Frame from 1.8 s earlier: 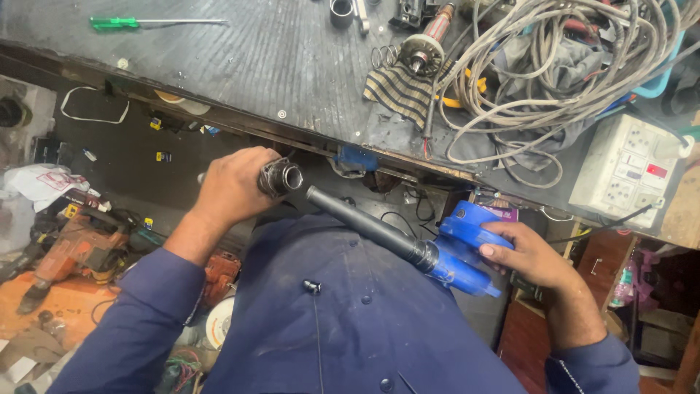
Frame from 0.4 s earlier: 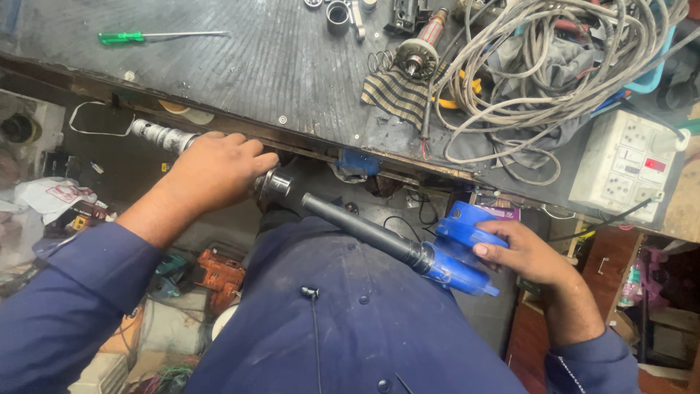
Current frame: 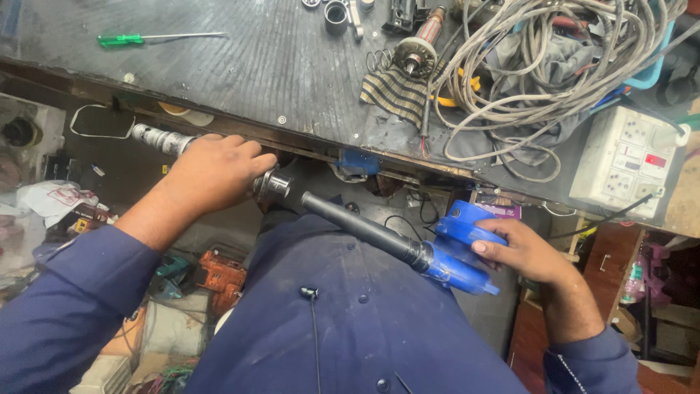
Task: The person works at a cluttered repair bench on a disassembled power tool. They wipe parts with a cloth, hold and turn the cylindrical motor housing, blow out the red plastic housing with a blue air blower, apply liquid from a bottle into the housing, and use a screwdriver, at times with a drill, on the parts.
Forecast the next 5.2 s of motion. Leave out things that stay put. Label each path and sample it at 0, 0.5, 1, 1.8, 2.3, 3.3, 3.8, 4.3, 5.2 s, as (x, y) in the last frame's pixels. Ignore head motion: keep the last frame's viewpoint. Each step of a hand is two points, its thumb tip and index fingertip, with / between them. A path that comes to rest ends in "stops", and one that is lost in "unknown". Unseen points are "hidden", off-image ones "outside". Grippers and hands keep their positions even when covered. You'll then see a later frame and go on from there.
blue air blower: (448, 256) (449, 257) (456, 253) (469, 234) (495, 234) outside hidden hidden hidden
cylindrical metal tool housing: (217, 163) (217, 165) (220, 169) (229, 180) (271, 171) (243, 194) (207, 148) (212, 75) (196, 80)
left hand: (253, 182)/(264, 165) (250, 181)/(264, 167) (254, 188)/(266, 175) (260, 202)/(272, 186) (285, 189)/(284, 163) (277, 196)/(260, 181) (250, 147)/(227, 133) (247, 93)/(223, 50) (225, 117)/(251, 74)
right hand: (476, 249)/(477, 255) (480, 253)/(475, 253) (487, 243)/(482, 246) (495, 230)/(495, 218) (524, 251)/(532, 218) outside unknown

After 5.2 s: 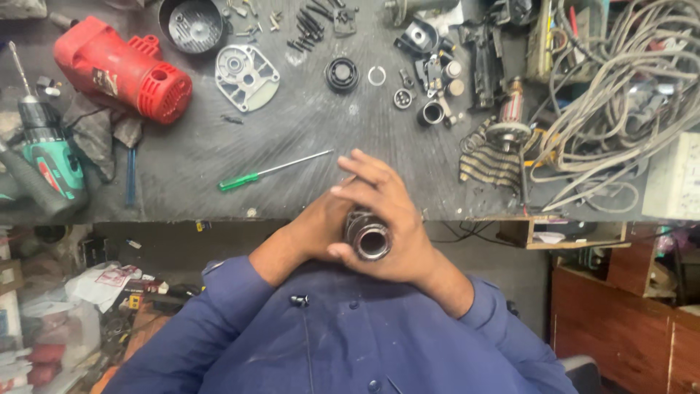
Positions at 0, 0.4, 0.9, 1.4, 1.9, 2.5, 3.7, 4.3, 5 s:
cylindrical metal tool housing: (366, 233) (357, 240) (324, 234) (345, 218) (351, 215) (349, 212) (379, 193) (387, 190) (371, 215)
left hand: (374, 243)/(386, 198) (359, 242)/(378, 202) (314, 237)/(325, 200) (270, 150)/(265, 148) (283, 166)/(283, 152) (256, 151)/(272, 135) unknown
right hand: (331, 250)/(338, 190) (321, 252)/(324, 216) (292, 229)/(300, 224) (321, 216)/(331, 208) (320, 226)/(326, 209) (322, 230)/(324, 211) (351, 201)/(359, 182) (356, 198)/(366, 175) (341, 223)/(350, 204)

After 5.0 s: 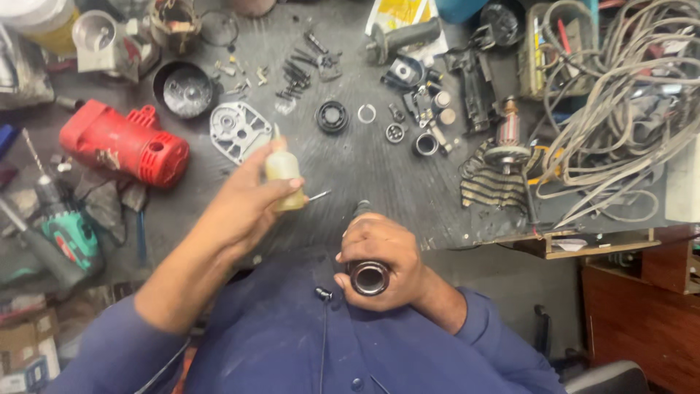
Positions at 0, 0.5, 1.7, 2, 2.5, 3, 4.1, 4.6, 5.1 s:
cylindrical metal tool housing: (367, 266) (362, 267) (364, 256) (365, 256) (368, 255) (369, 255) (380, 234) (381, 235) (386, 226)
squeeze bottle of yellow oil: (284, 175) (230, 347) (334, 313) (337, 315) (345, 318) (329, 312) hidden hidden hidden
left hand: (291, 167)/(290, 131) (240, 381)/(127, 288) (330, 327)/(313, 283) (322, 337)/(311, 303) (335, 345)/(358, 297) (303, 355)/(307, 321) unknown
right hand: (338, 275)/(345, 258) (333, 270)/(341, 258) (328, 257)/(340, 241) (331, 256)/(341, 240) (335, 255)/(343, 239) (334, 256)/(344, 238) (351, 238)/(355, 219) (351, 241)/(356, 221) (363, 260)/(385, 190)

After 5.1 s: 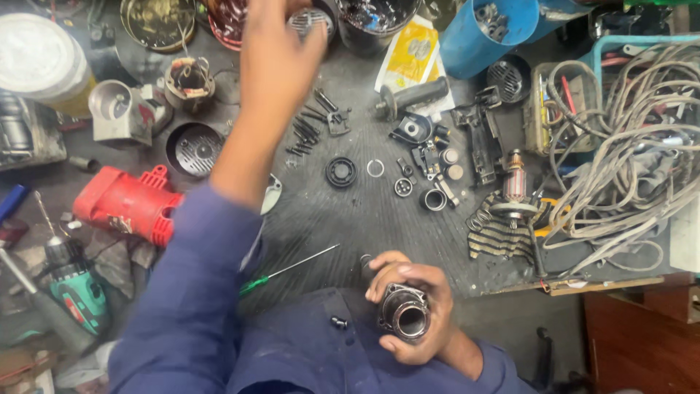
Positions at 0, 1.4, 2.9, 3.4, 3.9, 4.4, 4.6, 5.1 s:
cylindrical metal tool housing: (400, 305) (441, 299) outside outside outside (473, 261) (477, 259) (483, 287)
green-handled screwdriver with steel shaft: (280, 271) (263, 357) (247, 359) (233, 352) outside (287, 321) (299, 316) (342, 349)
right hand: (378, 337)/(400, 272) (498, 285)/(489, 279) outside outside outside (522, 244)/(513, 235) (528, 238)/(517, 235) (544, 276)/(529, 277)

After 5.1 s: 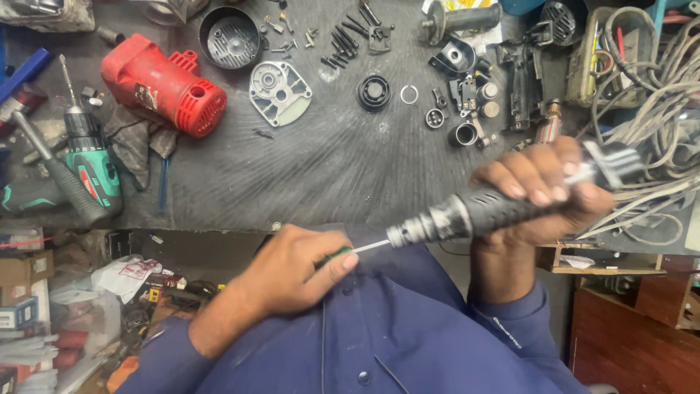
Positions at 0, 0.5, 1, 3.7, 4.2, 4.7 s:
cylindrical metal tool housing: (514, 201) (544, 258) (552, 235) (427, 228) (424, 240) (438, 236)
green-handled screwdriver with steel shaft: (359, 250) (369, 275) (371, 265) hidden hidden hidden
left hand: (354, 262)/(342, 261) (359, 254)/(346, 281) (360, 246)/(342, 264) unknown
right hand: (584, 189)/(568, 190) (650, 277)/(630, 254) (645, 247)/(629, 232) (402, 227)/(416, 216) (398, 232)/(412, 223) (407, 228)/(423, 221)

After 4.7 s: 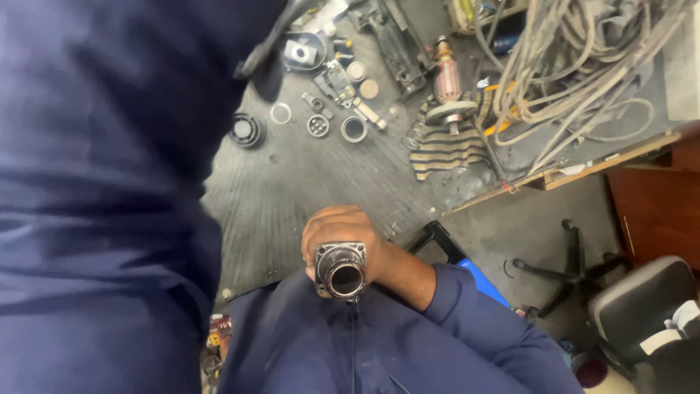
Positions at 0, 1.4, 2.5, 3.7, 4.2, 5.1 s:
cylindrical metal tool housing: (341, 266) (411, 186) (271, 360) (452, 210) (391, 279) (323, 298)
screwdriver with yellow shaft: hidden (270, 317) (320, 206) (277, 281) (256, 277) outside
left hand: (371, 30)/outside (261, 346)/(252, 320) (338, 210)/(331, 206) (275, 299)/(273, 281) (214, 305)/(221, 280) outside
right hand: (306, 272)/(316, 260) (448, 146)/(435, 149) (247, 373)/(259, 340) (570, 196)/(540, 184) (440, 297)/(426, 272) (284, 296)/(296, 293)

